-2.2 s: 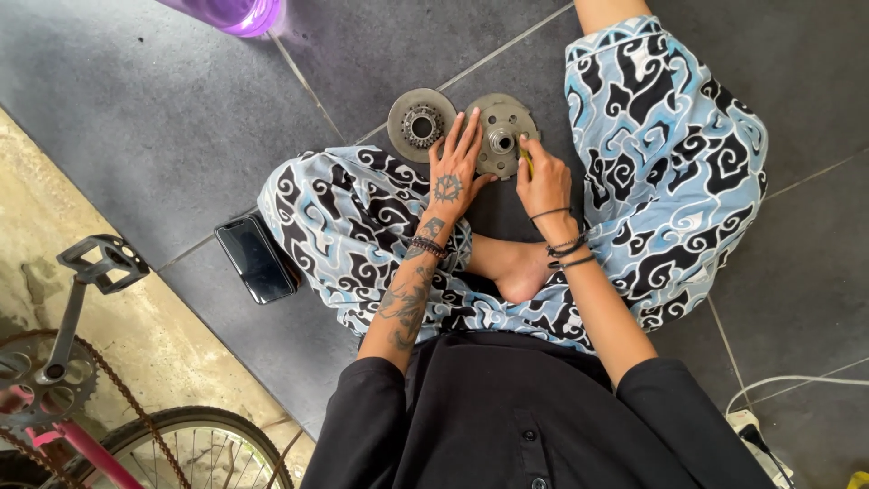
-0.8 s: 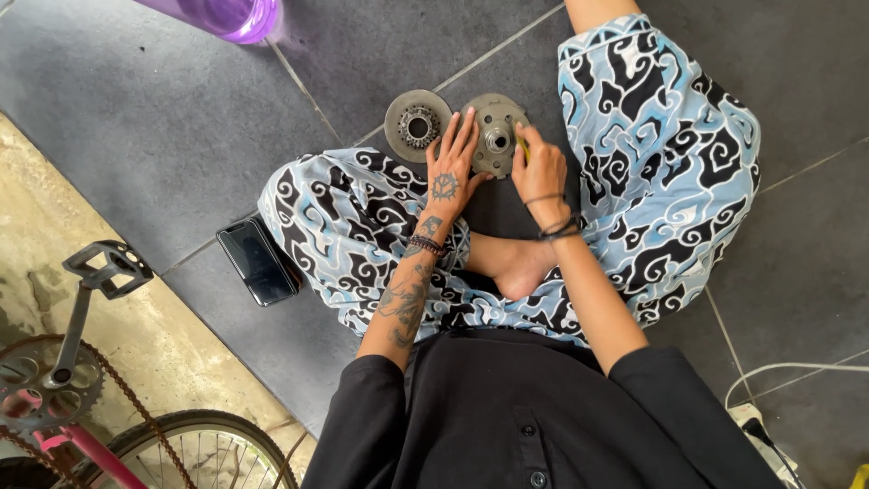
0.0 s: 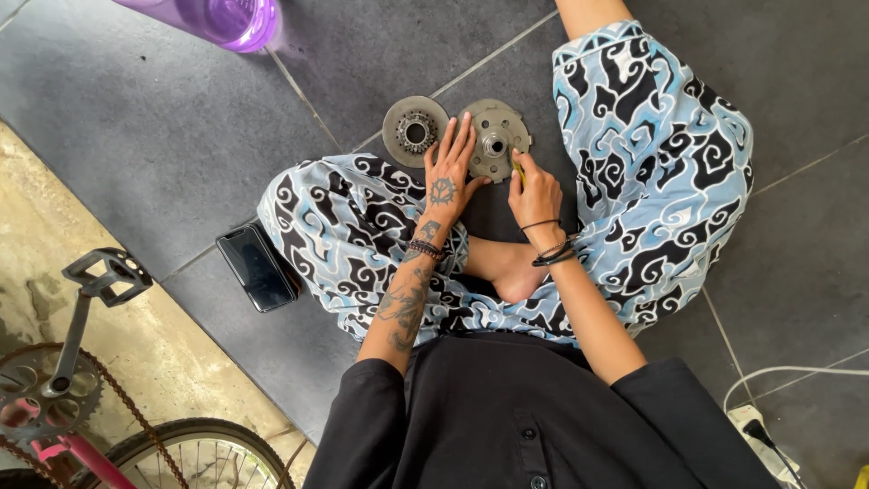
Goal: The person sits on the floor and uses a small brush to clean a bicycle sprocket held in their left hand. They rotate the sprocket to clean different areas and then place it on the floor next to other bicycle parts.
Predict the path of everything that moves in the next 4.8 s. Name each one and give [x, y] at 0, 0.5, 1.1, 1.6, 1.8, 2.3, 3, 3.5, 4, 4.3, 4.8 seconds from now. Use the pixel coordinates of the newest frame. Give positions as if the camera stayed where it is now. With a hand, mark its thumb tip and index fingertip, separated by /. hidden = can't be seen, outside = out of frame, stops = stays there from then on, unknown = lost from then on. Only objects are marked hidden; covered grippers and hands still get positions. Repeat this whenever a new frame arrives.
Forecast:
yellow-handled wire brush: [520, 174] [521, 172] [521, 162] [520, 168] [521, 146] [513, 194] [554, 192] [557, 169] [545, 167] [544, 174] [551, 247]
perforated metal sprocket disc with shaft: [493, 140] [493, 139] [494, 141] [492, 141] [492, 141] [491, 141] [490, 141] [487, 141] [487, 141] [487, 142] [481, 155]
left hand: [490, 179]/[475, 128] [489, 179]/[474, 127] [489, 180]/[475, 129] [489, 180]/[474, 129] [489, 181]/[473, 130] [489, 179]/[473, 128] [488, 171]/[471, 131] [466, 165]/[469, 135] [473, 170]/[478, 140] [473, 169]/[478, 140] [443, 166]/[465, 154]
right hand: [517, 172]/[514, 156] [515, 172]/[513, 155] [515, 159]/[513, 142] [515, 167]/[512, 150] [515, 143]/[512, 127] [506, 189]/[500, 174] [520, 177]/[510, 166] [508, 168]/[525, 162] [492, 175]/[511, 166] [490, 188]/[508, 178] [550, 252]/[551, 236]

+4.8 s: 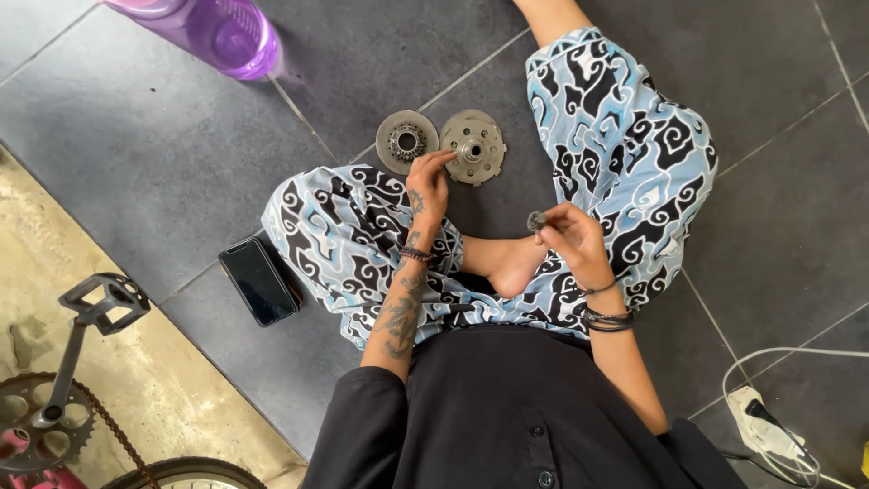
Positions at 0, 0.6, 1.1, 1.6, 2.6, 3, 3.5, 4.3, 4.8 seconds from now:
yellow-handled wire brush: [540, 225] [509, 249] [527, 207] [538, 189] [533, 172] [523, 165] [526, 167] [532, 173] [546, 166]
perforated metal sprocket disc with shaft: [472, 147] [472, 152] [472, 152] [473, 149] [483, 145] [471, 143] [476, 145] [487, 155] [489, 156]
left hand: [437, 165]/[457, 152] [318, 212]/[319, 190] [462, 165]/[459, 141] [480, 154]/[474, 143] [429, 139]/[452, 134] [450, 145]/[438, 130] [450, 146]/[442, 130] [471, 158]/[467, 145] [476, 152]/[467, 152]
right hand: [540, 229]/[539, 217] [508, 254]/[507, 245] [532, 179]/[529, 174] [544, 154]/[534, 153] [511, 144]/[516, 145] [500, 142]/[505, 142] [504, 143]/[509, 144] [518, 149]/[522, 159] [564, 136]/[546, 132]

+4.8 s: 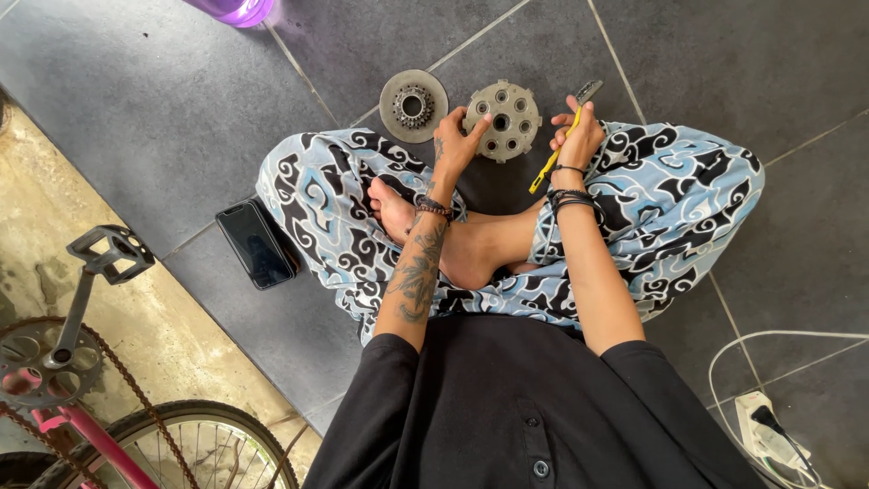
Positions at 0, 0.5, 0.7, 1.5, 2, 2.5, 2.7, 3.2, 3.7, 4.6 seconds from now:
yellow-handled wire brush: [566, 136] [545, 99] [565, 115] [549, 128] [579, 88] [585, 107] stops
left hand: [487, 118]/[478, 117] [497, 122]/[485, 124] [495, 120]/[485, 118] [496, 121]/[488, 120] [496, 121]/[488, 119] [461, 116]/[452, 108] [420, 120]/[418, 82] [430, 124]/[414, 89] [432, 116]/[412, 87] [435, 115]/[414, 90]
right hand: [589, 101]/[569, 96] [541, 79]/[545, 75] [535, 93]/[546, 94] [522, 105]/[531, 110] [568, 72]/[577, 73] [582, 103]/[593, 84] stops

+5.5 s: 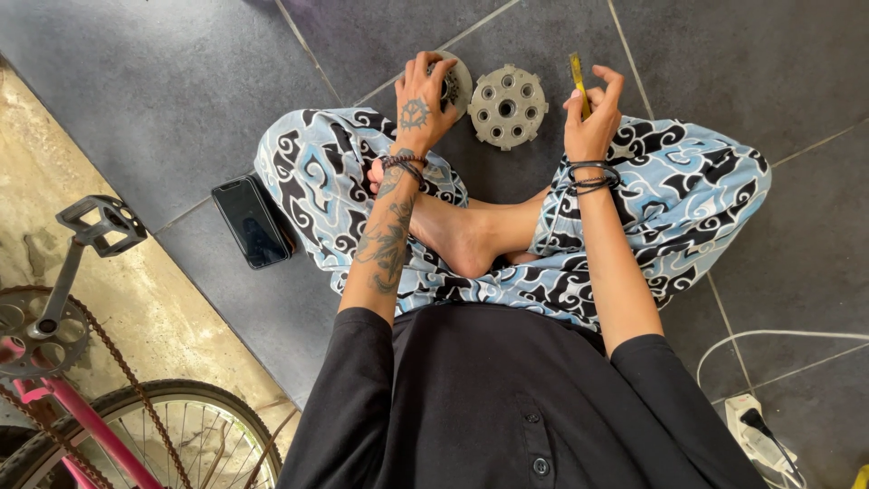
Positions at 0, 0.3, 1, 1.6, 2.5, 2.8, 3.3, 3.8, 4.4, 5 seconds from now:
yellow-handled wire brush: [582, 96] [560, 132] [574, 120] [575, 123] [572, 125] [587, 106] [540, 196] [548, 238] [511, 279] [497, 275]
perforated metal sprocket disc with shaft: [508, 107] [508, 107] [512, 109] [514, 110] [512, 107] [501, 84] [509, 134] [493, 165] [488, 194] [475, 234]
left hand: [449, 98]/[452, 62] [487, 89]/[476, 64] [504, 110]/[484, 83] [507, 111]/[481, 109] [506, 107]/[494, 103] [489, 88]/[488, 79] [472, 120]/[499, 101] [425, 123]/[504, 82] [454, 166]/[507, 105] [450, 244]/[499, 139]
right hand: [581, 88]/[592, 71] [537, 109]/[543, 117] [512, 120]/[538, 123] [511, 124]/[539, 126] [537, 105]/[550, 90] [608, 101]/[567, 66] [520, 157]/[519, 142] [535, 240]/[530, 208] [495, 271]/[484, 266] [503, 271]/[495, 245]

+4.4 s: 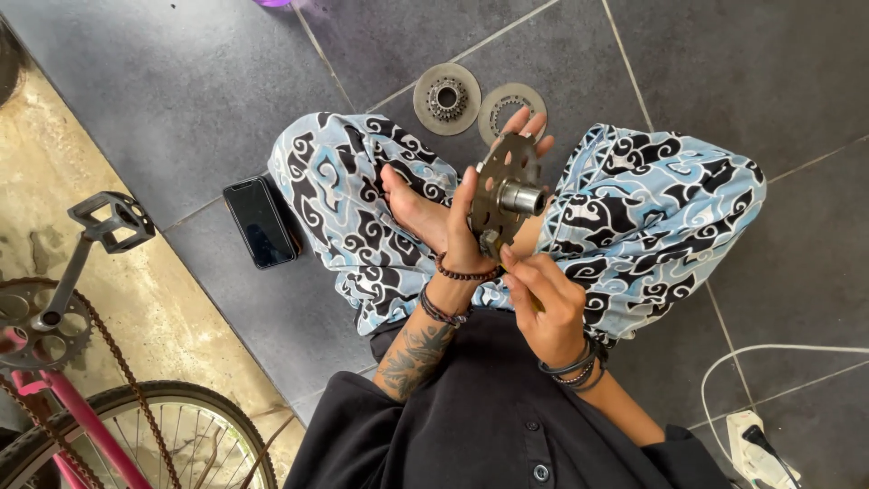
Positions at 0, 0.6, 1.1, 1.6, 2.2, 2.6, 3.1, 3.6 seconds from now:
yellow-handled wire brush: [523, 278] [510, 273] [518, 286] [540, 320] [538, 314] [541, 313] [540, 310] [513, 331]
perforated metal sprocket disc with shaft: [504, 194] [494, 227] [499, 248] [529, 263] [522, 259] [522, 263] [523, 267] [496, 251]
left hand: [473, 166]/[522, 113] [471, 235]/[518, 141] [483, 279]/[517, 144] [517, 301]/[541, 173] [516, 299]/[533, 173] [518, 318]/[528, 182] [522, 324]/[535, 178] [487, 291]/[491, 170]
right hand: [507, 270]/[497, 265] [516, 269]/[509, 244] [522, 278]/[520, 261] [544, 301]/[538, 274] [542, 292]/[533, 266] [545, 292]/[538, 273] [549, 290]/[547, 263] [514, 318]/[512, 296]

